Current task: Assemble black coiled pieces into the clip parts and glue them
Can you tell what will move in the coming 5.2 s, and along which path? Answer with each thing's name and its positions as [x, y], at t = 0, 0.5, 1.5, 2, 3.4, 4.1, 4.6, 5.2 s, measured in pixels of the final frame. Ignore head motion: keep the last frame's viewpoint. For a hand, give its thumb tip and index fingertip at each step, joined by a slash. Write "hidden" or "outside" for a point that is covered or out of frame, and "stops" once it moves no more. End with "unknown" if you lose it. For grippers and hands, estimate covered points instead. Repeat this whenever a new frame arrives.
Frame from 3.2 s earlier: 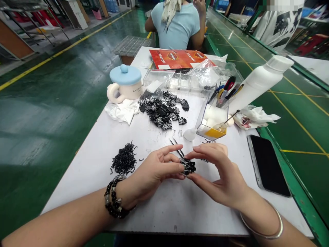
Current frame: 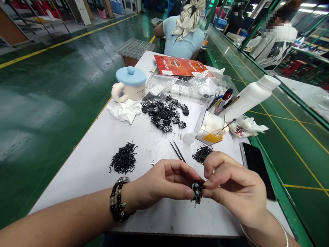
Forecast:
black and silver clip part: [196, 192] [195, 192] [197, 200] [199, 209] [199, 196] [195, 184] [197, 191] [194, 184]
small black coiled piece: [202, 185] [200, 185] [197, 192] hidden hidden hidden hidden hidden
left hand: [196, 197]/[199, 180] [195, 198]/[197, 180] [196, 212]/[198, 191] [197, 226]/[199, 205] [197, 196]/[203, 186] [193, 185]/[197, 175] [195, 191]/[200, 181] [192, 185]/[199, 176]
right hand: [202, 188]/[211, 191] [201, 189]/[207, 192] [202, 196]/[198, 190] [203, 216]/[196, 206] [218, 192]/[205, 171] [225, 162]/[227, 167] [203, 187]/[198, 191] [205, 182]/[202, 186]

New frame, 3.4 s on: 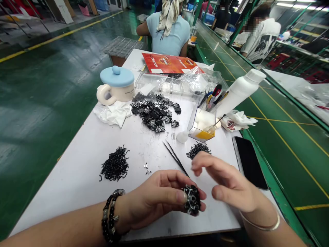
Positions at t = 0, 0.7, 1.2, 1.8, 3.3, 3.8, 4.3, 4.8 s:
black and silver clip part: [192, 199] [187, 187] [189, 194] [185, 187] [183, 176] stops
small black coiled piece: hidden hidden hidden hidden [189, 179] [189, 179] [192, 185] hidden
left hand: [189, 200]/[196, 188] [185, 189]/[189, 177] [187, 195]/[193, 183] [183, 189]/[191, 178] [181, 176]/[182, 170] [182, 175]/[182, 168] [183, 177]/[184, 171] [181, 176]/[184, 166]
right hand: [211, 193]/[198, 172] [218, 158]/[221, 163] [196, 189]/[192, 192] [198, 183]/[195, 187] [194, 180]/[193, 185] [196, 179]/[192, 181] [198, 186]/[194, 186] [190, 186]/[188, 163]

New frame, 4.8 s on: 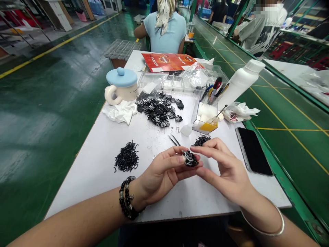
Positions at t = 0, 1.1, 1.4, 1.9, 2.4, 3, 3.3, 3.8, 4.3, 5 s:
black and silver clip part: [191, 159] [193, 169] [190, 172] [180, 152] [184, 157] [183, 158] [182, 157] [182, 156] stops
left hand: [188, 159]/[190, 152] [181, 174]/[197, 170] [183, 176]/[194, 172] [182, 151]/[176, 152] [192, 163]/[182, 158] [184, 159]/[178, 156] [182, 164]/[178, 158] [179, 161]/[180, 162] [183, 164]/[181, 166] [178, 162]/[181, 163]
right hand: [197, 169]/[194, 148] [194, 172]/[190, 163] [190, 171]/[188, 169] [183, 163]/[186, 156] [188, 155]/[189, 162] [190, 138]/[194, 137] [192, 137]/[196, 134] [179, 165]/[181, 151] [181, 163]/[181, 150] [186, 159]/[184, 150]

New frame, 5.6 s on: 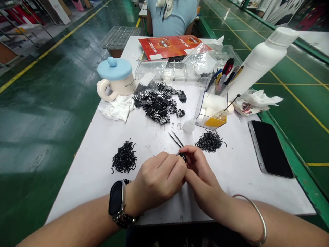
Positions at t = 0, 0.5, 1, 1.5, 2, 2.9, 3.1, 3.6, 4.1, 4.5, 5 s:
black and silver clip part: [182, 158] [179, 159] [182, 171] [184, 166] [185, 167] [188, 174] [188, 175] [189, 170] [179, 156] [176, 153] [181, 160]
black tweezers: [179, 143] [179, 143] [191, 159] [232, 159] [227, 156] [236, 169] [238, 171] [228, 163] [219, 165] [181, 159] [181, 159]
left hand: [182, 169]/[182, 173] [175, 164]/[178, 166] [175, 177]/[181, 176] [174, 173]/[179, 173] [176, 173]/[180, 174] [177, 177]/[185, 177] [178, 179]/[185, 178] [179, 176]/[183, 179] [177, 166]/[174, 159] [174, 156]/[169, 151] [180, 162]/[174, 158]
right hand: [182, 167]/[181, 153] [191, 156]/[187, 147] [193, 153]/[185, 157] [217, 163]/[224, 159] [211, 161]/[216, 157] [213, 174]/[228, 181] [214, 176]/[233, 185] [217, 167]/[225, 165] [205, 159]/[197, 156] [197, 143]/[193, 139] [188, 130]/[198, 129]

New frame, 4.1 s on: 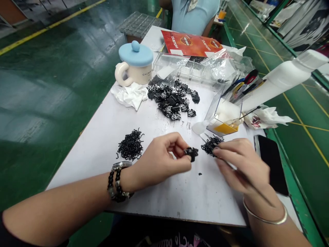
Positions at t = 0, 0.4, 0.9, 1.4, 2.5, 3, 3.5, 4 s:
black and silver clip part: [191, 153] [190, 149] [193, 157] [185, 146] [186, 144] [186, 145] stops
black tweezers: [235, 168] [195, 152] stops
small white glue bottle: [199, 127] [199, 127] [206, 130] [218, 144] [206, 152] [206, 156] stops
left hand: [188, 162]/[187, 155] [189, 151]/[183, 146] [193, 158]/[186, 154] [187, 145]/[180, 145] [188, 145]/[178, 144] [189, 147]/[179, 146] [190, 147]/[180, 146] [192, 150]/[181, 148]
right hand: [216, 161]/[211, 156] [207, 145]/[204, 140] [200, 130]/[209, 131] [207, 143]/[217, 140] [184, 154]/[192, 139] [186, 154]/[193, 140] stops

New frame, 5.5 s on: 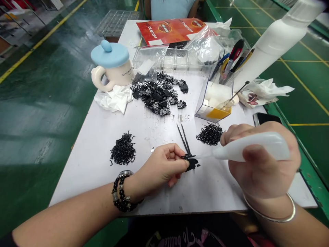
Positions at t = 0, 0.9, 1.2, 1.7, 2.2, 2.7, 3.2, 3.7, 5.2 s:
small white glue bottle: [253, 148] [244, 150] [244, 149] [244, 150] [248, 155] [250, 153] [243, 152] [245, 151] [186, 119]
thin black stick: [235, 95] [235, 95] [235, 95] [235, 95] [235, 95] [235, 95] [235, 95] [235, 95] [306, 99]
right hand: [246, 148]/[243, 149] [233, 150]/[235, 153] [231, 150]/[233, 150] [232, 149]/[235, 150] [239, 156]/[235, 152] [243, 149]/[239, 151] [233, 150]/[232, 152] [235, 147]/[231, 149] [290, 104]/outside

